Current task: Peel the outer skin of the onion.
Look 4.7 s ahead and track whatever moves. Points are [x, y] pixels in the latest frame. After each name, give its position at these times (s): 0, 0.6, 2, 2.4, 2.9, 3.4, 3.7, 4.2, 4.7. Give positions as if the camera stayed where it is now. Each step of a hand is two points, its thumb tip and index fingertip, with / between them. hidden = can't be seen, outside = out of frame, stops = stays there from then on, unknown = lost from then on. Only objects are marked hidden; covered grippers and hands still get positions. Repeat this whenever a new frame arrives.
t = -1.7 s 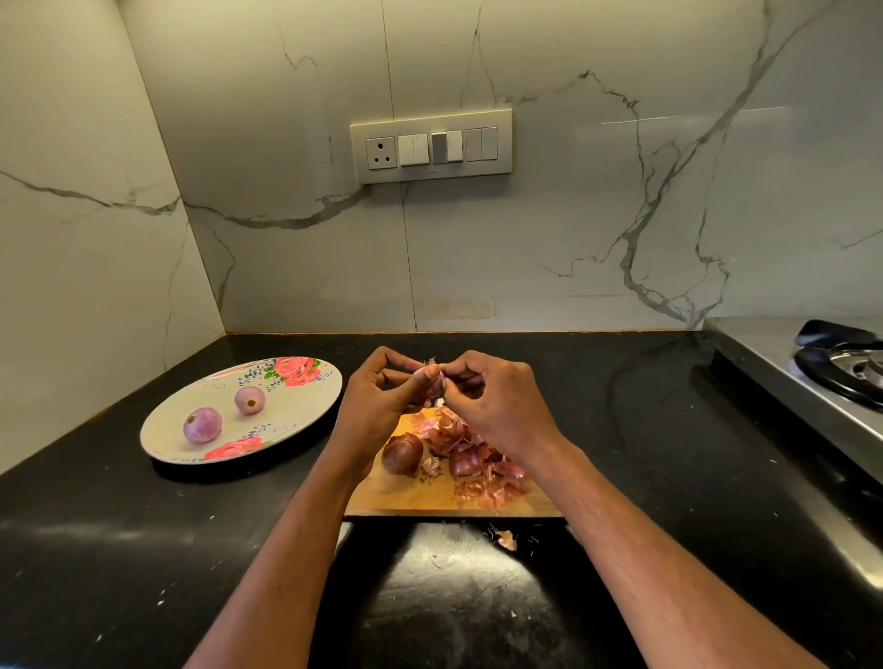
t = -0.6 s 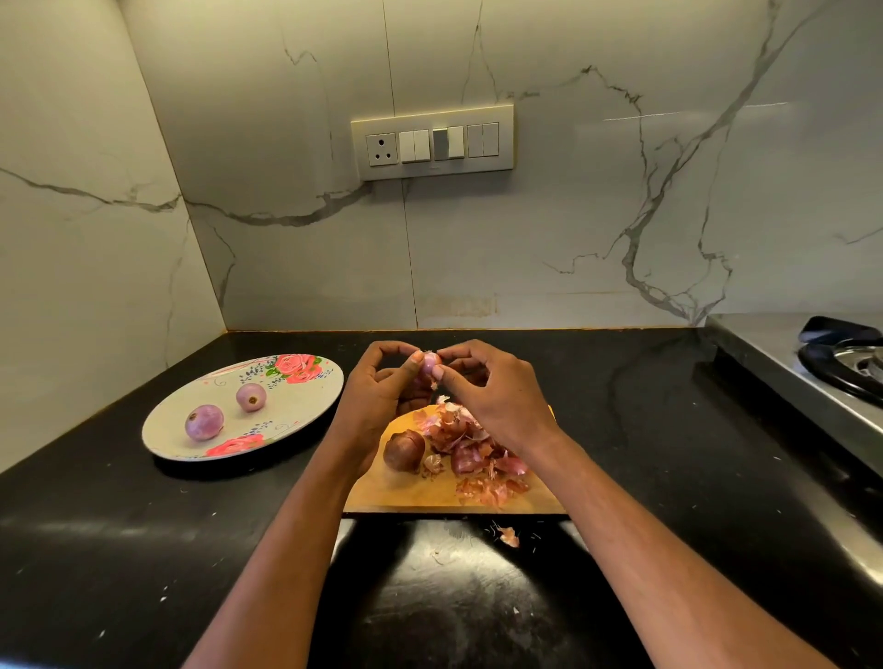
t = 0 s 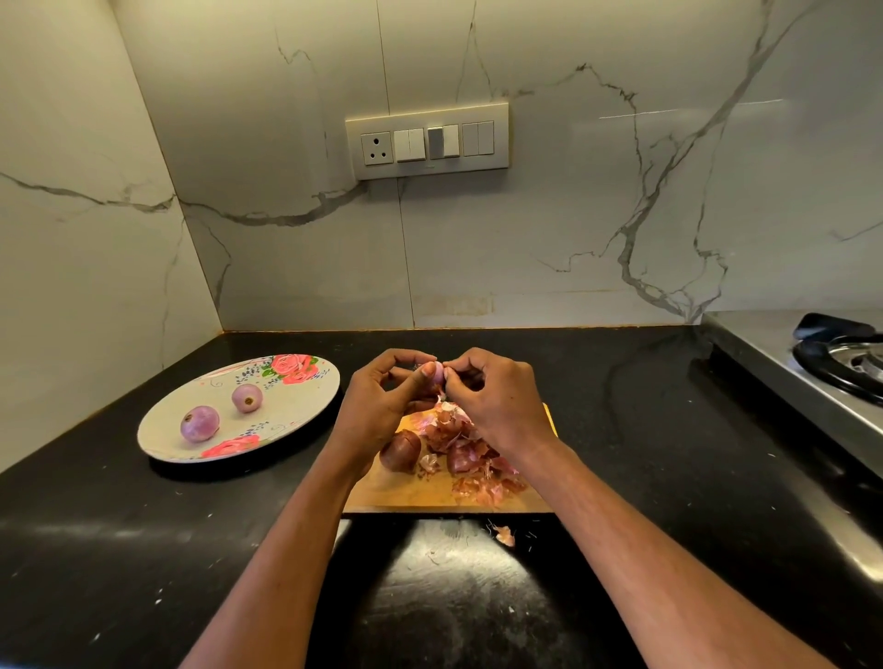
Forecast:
right hand: [444, 370]/[442, 365] [439, 364]/[441, 360] [453, 365]/[440, 351] [483, 364]/[468, 354] [447, 391]/[444, 359] [434, 388]/[446, 358] [447, 380]/[447, 362] [437, 388]/[435, 357] [450, 369]/[448, 365]

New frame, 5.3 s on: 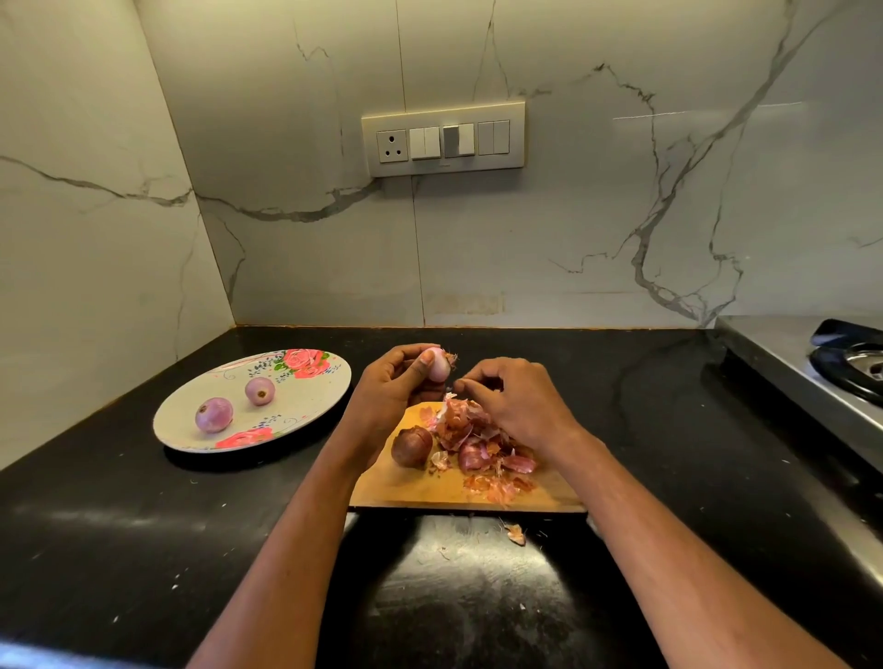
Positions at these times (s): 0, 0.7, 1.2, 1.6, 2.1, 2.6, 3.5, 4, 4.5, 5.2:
small red onion: [436, 364] [444, 371] [441, 362] [442, 364] [448, 358] [441, 366] [441, 371] [448, 381] [443, 373] [450, 369]
left hand: [425, 358]/[435, 346] [444, 365]/[445, 349] [441, 361]/[440, 342] [442, 360]/[446, 344] [448, 360]/[443, 341] [452, 378]/[438, 341] [451, 396]/[433, 349] [455, 405]/[442, 362] [451, 395]/[435, 353] [460, 387]/[441, 355]
right hand: [459, 384]/[455, 384] [458, 365]/[458, 364] [472, 369]/[462, 351] [457, 366]/[458, 358] [482, 335]/[470, 338] [460, 373]/[456, 361] [447, 383]/[446, 355] [463, 364]/[459, 362] [464, 374]/[457, 356] [474, 354]/[467, 358]

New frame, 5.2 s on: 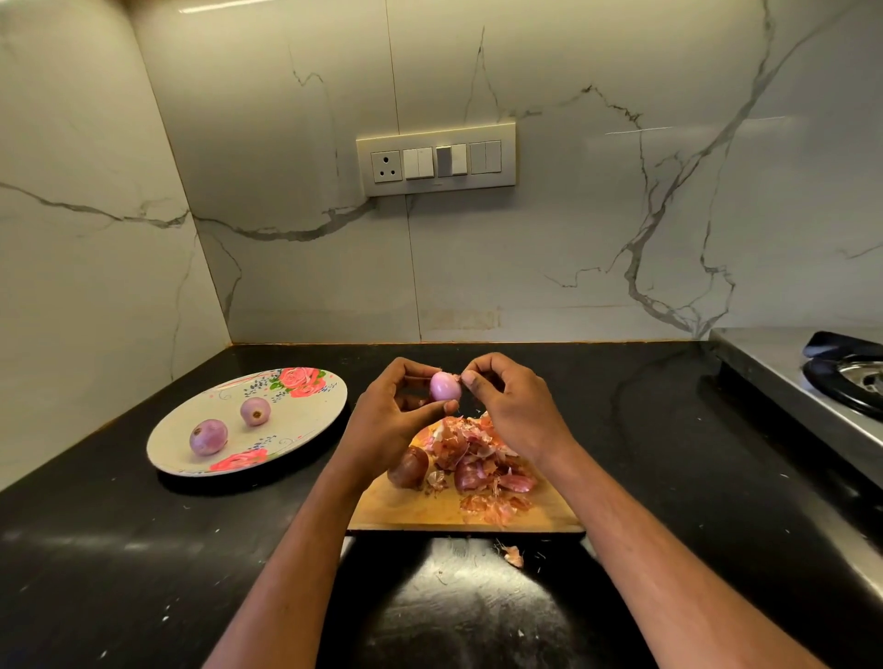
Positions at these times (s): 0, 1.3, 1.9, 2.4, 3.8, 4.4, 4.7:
left hand: [456, 406]/[436, 373] [456, 422]/[450, 380] [449, 414]/[442, 373] [452, 423]/[446, 379] [452, 404]/[440, 359] [452, 397]/[441, 363] [439, 383]/[440, 359]
right hand: [469, 372]/[463, 376] [461, 392]/[463, 389] [450, 395]/[450, 383] [470, 376]/[465, 382] [460, 381]/[456, 371] [465, 382]/[468, 382] [482, 365]/[478, 373]

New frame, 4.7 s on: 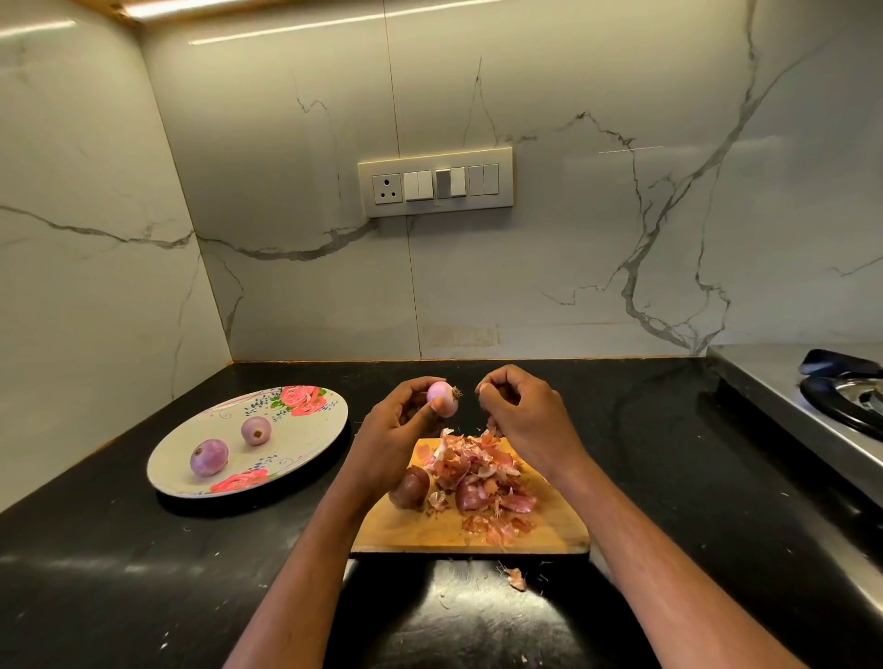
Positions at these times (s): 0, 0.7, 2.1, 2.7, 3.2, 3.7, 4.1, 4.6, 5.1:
small red onion: [441, 397] [437, 402] [436, 396] [439, 402] [436, 400] [443, 401] [426, 398] [433, 414] [440, 402]
left hand: [440, 403]/[440, 379] [434, 396]/[436, 384] [444, 404]/[431, 380] [436, 397]/[439, 388] [437, 398]/[437, 384] [447, 409]/[440, 384] [441, 410]/[425, 377] [451, 433]/[436, 391] [449, 410]/[443, 381]
right hand: [483, 385]/[479, 393] [456, 404]/[455, 396] [455, 398]/[450, 393] [470, 402]/[470, 403] [456, 404]/[454, 395] [463, 401]/[463, 400] [486, 380]/[476, 396] [447, 411]/[443, 400] [457, 413]/[449, 405]

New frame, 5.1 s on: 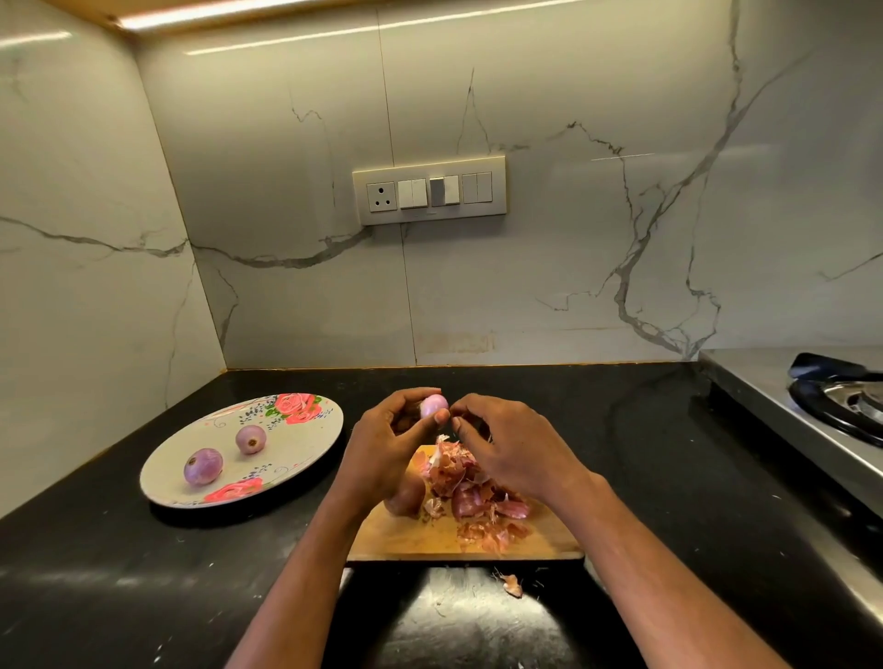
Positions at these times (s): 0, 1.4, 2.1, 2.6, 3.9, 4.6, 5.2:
left hand: [444, 416]/[438, 387] [443, 432]/[438, 394] [434, 395]/[438, 383] [431, 395]/[440, 387] [439, 428]/[429, 396] [446, 425]/[438, 394] [439, 429]/[434, 397]
right hand: [452, 419]/[444, 411] [459, 405]/[465, 432] [450, 412]/[455, 439] [449, 410]/[458, 439] [454, 435]/[449, 417] stops

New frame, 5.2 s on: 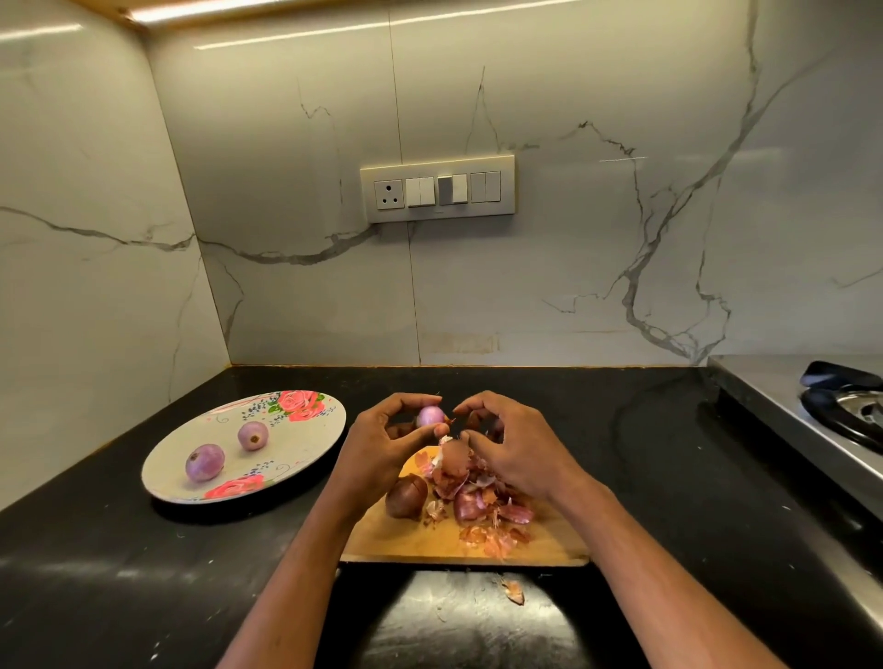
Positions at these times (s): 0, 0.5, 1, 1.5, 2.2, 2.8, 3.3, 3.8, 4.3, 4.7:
left hand: [444, 430]/[438, 397] [447, 434]/[424, 394] [451, 430]/[434, 395] [442, 425]/[434, 395] [441, 433]/[416, 387] [451, 437]/[434, 395] [447, 443]/[438, 398] [451, 448]/[450, 404] [448, 435]/[434, 390] [443, 419]/[437, 389]
right hand: [461, 433]/[454, 412] [461, 423]/[455, 417] [451, 426]/[451, 416] [453, 422]/[454, 420] [459, 413]/[450, 406] [452, 420]/[452, 401] [459, 409]/[459, 402] [460, 414]/[463, 413] [472, 396]/[465, 402] [457, 410]/[454, 393]

